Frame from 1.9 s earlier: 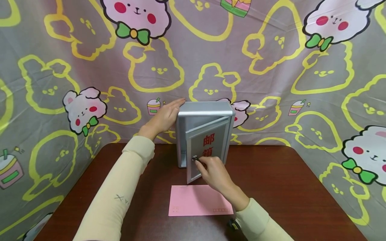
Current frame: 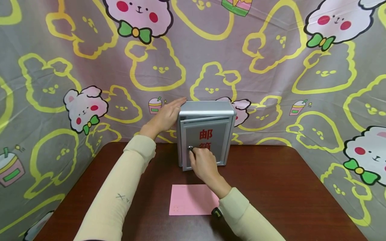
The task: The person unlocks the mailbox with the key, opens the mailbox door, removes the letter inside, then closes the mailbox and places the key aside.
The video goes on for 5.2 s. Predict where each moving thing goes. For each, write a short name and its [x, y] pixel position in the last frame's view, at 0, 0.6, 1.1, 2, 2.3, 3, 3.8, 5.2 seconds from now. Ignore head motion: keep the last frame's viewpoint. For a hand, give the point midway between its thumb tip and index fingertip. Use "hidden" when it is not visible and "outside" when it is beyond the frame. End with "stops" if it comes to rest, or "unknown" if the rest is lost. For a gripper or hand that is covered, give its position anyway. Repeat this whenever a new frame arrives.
right hand: [191, 156] [190, 155] [190, 153] [189, 152] [189, 151] [188, 149] stops

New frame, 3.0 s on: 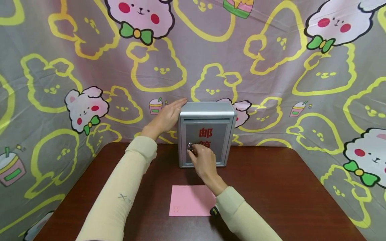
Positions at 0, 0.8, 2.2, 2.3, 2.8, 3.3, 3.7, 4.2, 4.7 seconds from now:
small mailbox key: [190, 147] [189, 146] [191, 145] [191, 145] [191, 145] [192, 147] [193, 146] [196, 148] [206, 153]
right hand: [189, 150] [189, 150] [190, 148] [190, 148] [190, 148] [190, 150] [191, 149] [195, 151] [206, 156]

